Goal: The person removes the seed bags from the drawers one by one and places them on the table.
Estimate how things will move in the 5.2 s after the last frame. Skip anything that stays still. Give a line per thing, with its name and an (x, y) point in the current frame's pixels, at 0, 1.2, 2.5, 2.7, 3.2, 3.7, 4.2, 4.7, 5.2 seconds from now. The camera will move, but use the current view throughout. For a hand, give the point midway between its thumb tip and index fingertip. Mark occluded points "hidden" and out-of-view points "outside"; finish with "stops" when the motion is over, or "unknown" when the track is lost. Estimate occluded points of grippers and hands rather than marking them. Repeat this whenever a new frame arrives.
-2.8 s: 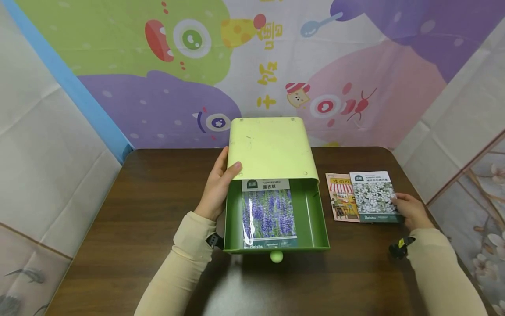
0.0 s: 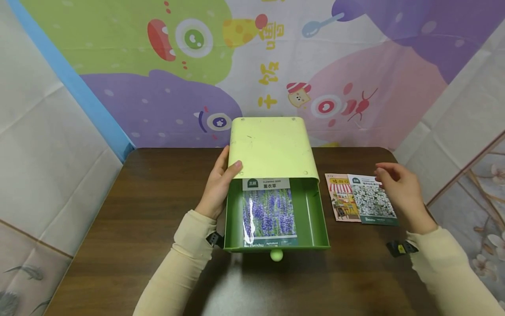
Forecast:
lavender seed packet: (269, 212) (269, 212) (268, 212) (263, 212) (257, 212) (257, 212) (258, 212) (261, 207) (271, 210)
right hand: (369, 166) (299, 195) (273, 203) (272, 200) (271, 193) (280, 183) (275, 195) (278, 195) (289, 199)

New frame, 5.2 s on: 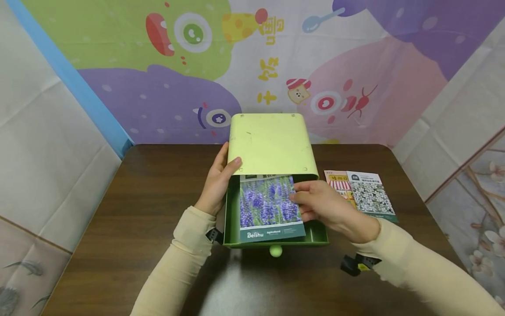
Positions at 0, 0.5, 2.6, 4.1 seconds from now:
lavender seed packet: (270, 207) (288, 217) (401, 183) (387, 195)
right hand: (289, 195) (299, 195) (410, 182) (395, 194)

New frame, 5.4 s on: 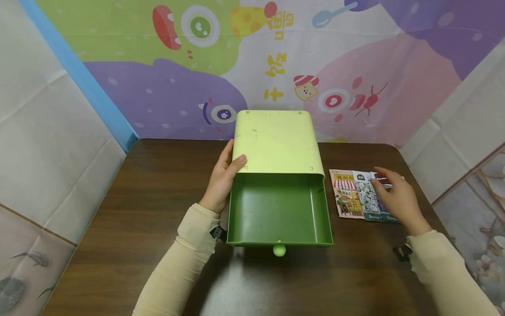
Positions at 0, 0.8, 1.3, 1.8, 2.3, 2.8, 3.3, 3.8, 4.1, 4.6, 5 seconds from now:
green drawer with round knob: (279, 212) (279, 212) (279, 212) (279, 212) (279, 211) (280, 207) (280, 198) (279, 188) (278, 184) (278, 179) (278, 179)
right hand: (365, 174) (322, 231) (304, 256) (279, 259) (272, 250) (273, 242) (273, 223) (272, 200) (271, 191) (271, 183) (276, 186)

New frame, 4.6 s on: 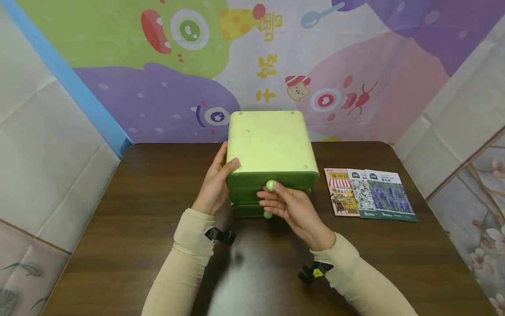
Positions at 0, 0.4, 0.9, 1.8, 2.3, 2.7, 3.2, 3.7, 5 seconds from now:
green drawer with round knob: (260, 196) (260, 196) (260, 196) (271, 200) (269, 198) (270, 199) (270, 203) (273, 210) (274, 222)
right hand: (265, 184) (270, 187) (267, 201) (262, 199) (263, 198) (263, 201) (263, 210) (267, 226) (269, 252)

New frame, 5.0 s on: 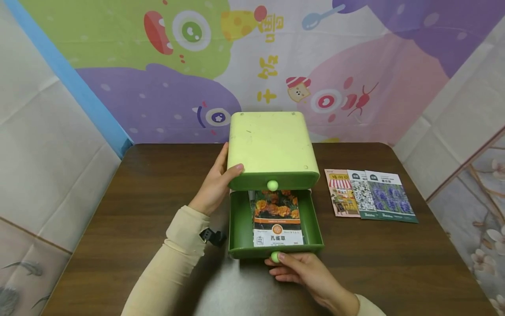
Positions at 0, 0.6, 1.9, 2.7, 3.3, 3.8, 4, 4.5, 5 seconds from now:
orange marigold seed packet: (277, 217) (277, 217) (277, 217) (276, 222) (270, 224) (262, 223) (261, 223) (263, 222) (272, 222)
right hand: (270, 252) (270, 260) (287, 211) (283, 198) (283, 201) (280, 206) (277, 210) (273, 222) (280, 216)

